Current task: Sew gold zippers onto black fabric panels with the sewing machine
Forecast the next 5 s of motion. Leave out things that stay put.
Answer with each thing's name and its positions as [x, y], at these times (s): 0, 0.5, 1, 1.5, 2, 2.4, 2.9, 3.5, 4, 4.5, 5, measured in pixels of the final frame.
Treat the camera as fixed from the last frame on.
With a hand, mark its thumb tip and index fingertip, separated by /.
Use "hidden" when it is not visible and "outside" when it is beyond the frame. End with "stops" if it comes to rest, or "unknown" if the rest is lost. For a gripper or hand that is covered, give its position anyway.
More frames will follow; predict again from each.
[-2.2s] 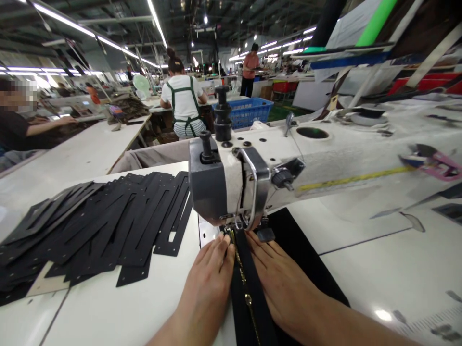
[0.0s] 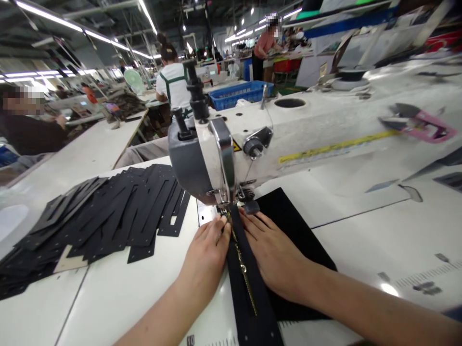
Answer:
black fabric panel with gold zipper: [256, 269] [256, 255] [265, 253] [271, 251] [266, 236] [261, 227] [247, 239] [254, 241] [262, 232] [262, 225] [260, 210]
left hand: [225, 239]/[233, 227] [219, 234]/[232, 223] [218, 249]/[231, 238] [223, 249]/[234, 238] [224, 237]/[232, 227] [220, 228]/[230, 221] [216, 251]/[229, 225] [223, 251]/[234, 230] [227, 267]/[238, 248] [230, 258]/[241, 249] [226, 232]/[234, 228]
right hand: [243, 246]/[227, 224] [239, 239]/[226, 224] [260, 321]/[238, 306] [265, 329]/[243, 311] [255, 290]/[241, 283] [251, 272]/[236, 268] [235, 226]/[232, 228] [235, 204]/[237, 210] [255, 290]/[237, 279] [255, 279]/[238, 273] [241, 243]/[228, 242]

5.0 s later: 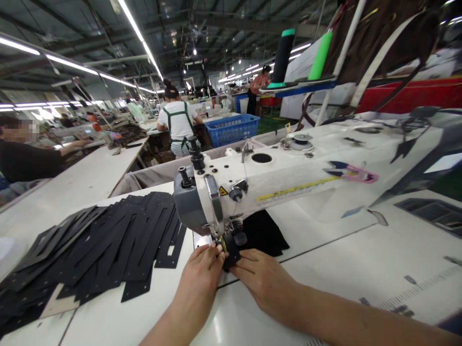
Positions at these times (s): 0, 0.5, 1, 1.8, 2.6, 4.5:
black fabric panel with gold zipper: [253, 238] [247, 234] [247, 232] [244, 232] [267, 244] [269, 278]
left hand: [222, 262]/[229, 257] [214, 264]/[224, 255] [216, 257]/[224, 251] [216, 252]/[222, 248] [239, 291]/[249, 268] [225, 263]/[229, 258]
right hand: [237, 273]/[224, 272] [235, 268]/[222, 262] [235, 263]/[222, 259] [234, 258]/[220, 253] [261, 283]/[254, 281] [254, 232]/[260, 236]

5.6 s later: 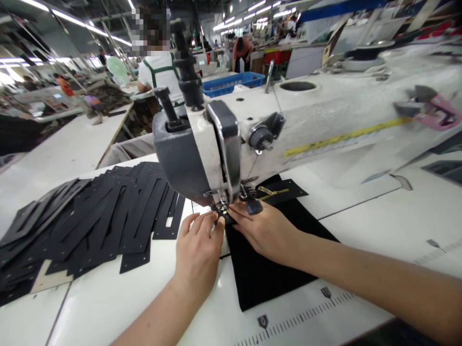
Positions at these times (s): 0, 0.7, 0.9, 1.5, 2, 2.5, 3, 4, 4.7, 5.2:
black fabric panel with gold zipper: [273, 256] [276, 254] [273, 252] [270, 249] [267, 247] [264, 244] [252, 254] [276, 313] [266, 286] [266, 268]
left hand: [219, 228]/[225, 221] [221, 225]/[226, 220] [222, 223]/[225, 220] [219, 221]/[225, 219] [216, 220]/[222, 220] [214, 220]/[221, 222] [212, 228]/[220, 226] [257, 255]/[259, 250] [226, 236]/[235, 238] [224, 238]/[232, 241]
right hand: [235, 224]/[227, 215] [236, 222]/[226, 214] [235, 220]/[227, 214] [234, 217]/[226, 214] [235, 216]/[222, 213] [234, 213]/[221, 215] [254, 241]/[247, 212] [277, 250]/[282, 261] [307, 328]/[291, 296] outside/[284, 311]

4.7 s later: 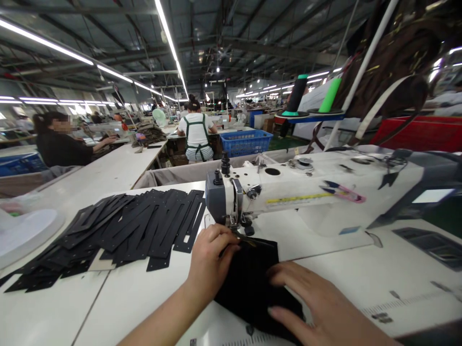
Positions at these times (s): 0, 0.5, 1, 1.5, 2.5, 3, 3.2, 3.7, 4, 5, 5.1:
black fabric panel with gold zipper: [254, 279] [255, 264] [264, 283] [265, 279] [259, 289] [262, 289] [263, 290] [262, 292] [263, 290] [261, 262] [263, 260]
left hand: [234, 243]/[239, 245] [233, 243]/[238, 246] [225, 292]/[234, 299] [227, 265]/[238, 259] [227, 263]/[230, 247] [230, 262]/[236, 253] [231, 262]/[237, 254] [230, 261]/[238, 256] [230, 260]/[238, 255] [228, 275]/[237, 264] [228, 274]/[236, 264]
right hand: [277, 311]/[270, 291] [274, 297]/[260, 280] unknown

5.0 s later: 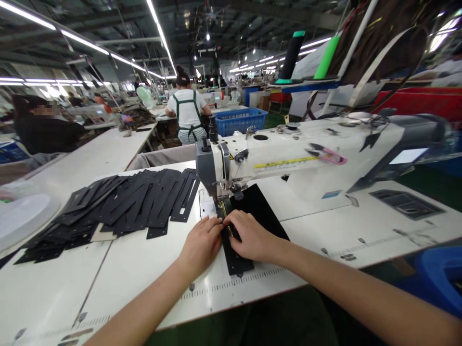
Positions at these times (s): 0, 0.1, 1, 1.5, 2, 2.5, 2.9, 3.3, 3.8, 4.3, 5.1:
black fabric panel with gold zipper: [249, 223] [250, 222] [248, 215] [247, 213] [250, 227] [251, 220] [251, 226] [247, 222] [253, 224] [246, 219] [236, 218]
left hand: [219, 236]/[228, 227] [219, 236]/[227, 227] [228, 233]/[226, 238] [226, 233]/[233, 232] [227, 266]/[237, 258] [228, 255]/[232, 231] [228, 246]/[233, 229] [230, 244]/[232, 228] [229, 239]/[233, 227] [226, 229]/[229, 225] [220, 214]/[219, 215]
right hand: [233, 235]/[226, 228] [232, 234]/[227, 227] [256, 236]/[248, 233] [266, 225]/[264, 233] [240, 268]/[233, 258] [235, 245]/[234, 243] [240, 268]/[233, 254] [236, 235]/[230, 234] [237, 228]/[227, 216] [234, 217]/[224, 210] [228, 203]/[223, 210]

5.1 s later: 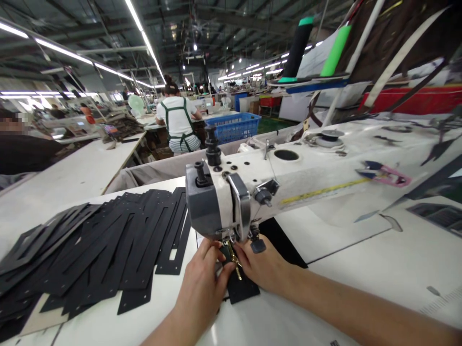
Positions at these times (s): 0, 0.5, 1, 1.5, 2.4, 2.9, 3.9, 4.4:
black fabric panel with gold zipper: [251, 269] [250, 257] [246, 263] [248, 263] [252, 245] [254, 240] [247, 238] [250, 234]
left hand: [227, 262]/[226, 264] [223, 269]/[229, 261] [224, 275]/[230, 269] [229, 272]/[236, 261] [229, 272]/[235, 267] [223, 265]/[231, 260] [223, 258]/[228, 257] [220, 253]/[225, 254]
right hand: [238, 245]/[231, 253] [234, 255]/[227, 246] [241, 246]/[232, 248] [236, 232]/[239, 238] [243, 268]/[230, 254] [240, 259]/[228, 248] [238, 251]/[231, 249] [237, 249]/[232, 250]

